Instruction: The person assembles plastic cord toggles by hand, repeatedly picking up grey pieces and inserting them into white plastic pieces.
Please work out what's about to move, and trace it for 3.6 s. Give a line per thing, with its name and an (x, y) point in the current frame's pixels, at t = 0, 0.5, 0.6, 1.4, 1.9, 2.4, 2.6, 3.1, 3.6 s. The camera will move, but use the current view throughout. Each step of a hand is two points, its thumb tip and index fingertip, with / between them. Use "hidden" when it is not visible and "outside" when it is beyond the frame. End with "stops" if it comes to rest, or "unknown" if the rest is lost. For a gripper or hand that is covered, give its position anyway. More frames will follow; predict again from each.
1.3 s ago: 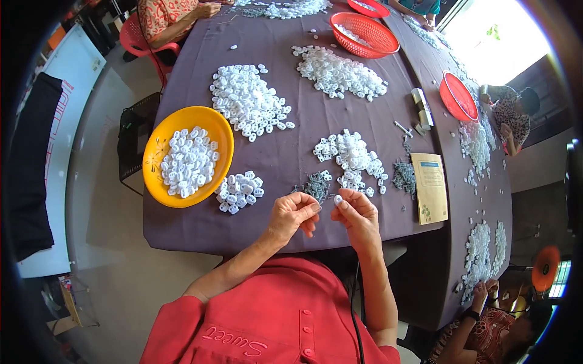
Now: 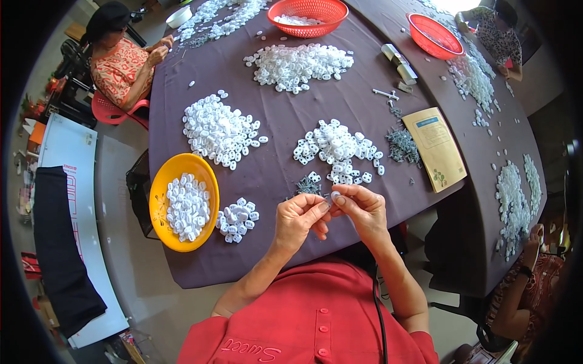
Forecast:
white plastic toggle piece: (335, 196) (331, 197) (333, 197) (330, 199) (327, 203) (329, 208) (329, 210) (328, 213) (327, 214)
right hand: (338, 198)/(333, 188) (335, 200)/(331, 191) (337, 199)/(334, 191) (329, 206)/(329, 193) (323, 208)/(322, 195) (324, 213)/(323, 200) (324, 214)/(322, 200) (325, 216)/(322, 205) (324, 217)/(321, 207)

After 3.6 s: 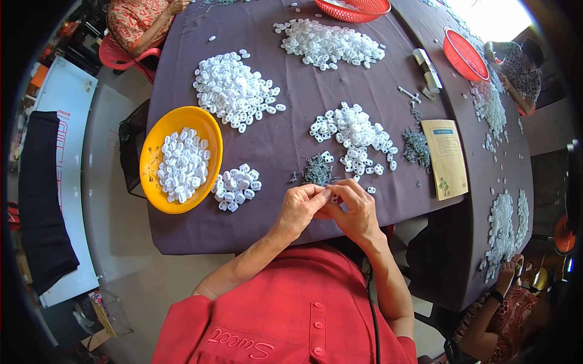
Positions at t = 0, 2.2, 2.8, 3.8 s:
white plastic toggle piece: (334, 198) (288, 193) (268, 197) (266, 197)
left hand: (328, 192)/(333, 196) (285, 189)/(287, 196) (265, 193)/(257, 199) (317, 202)/(319, 196)
right hand: (330, 200)/(331, 189) (348, 194)/(349, 187) (318, 200)/(322, 199) (328, 202)/(330, 198)

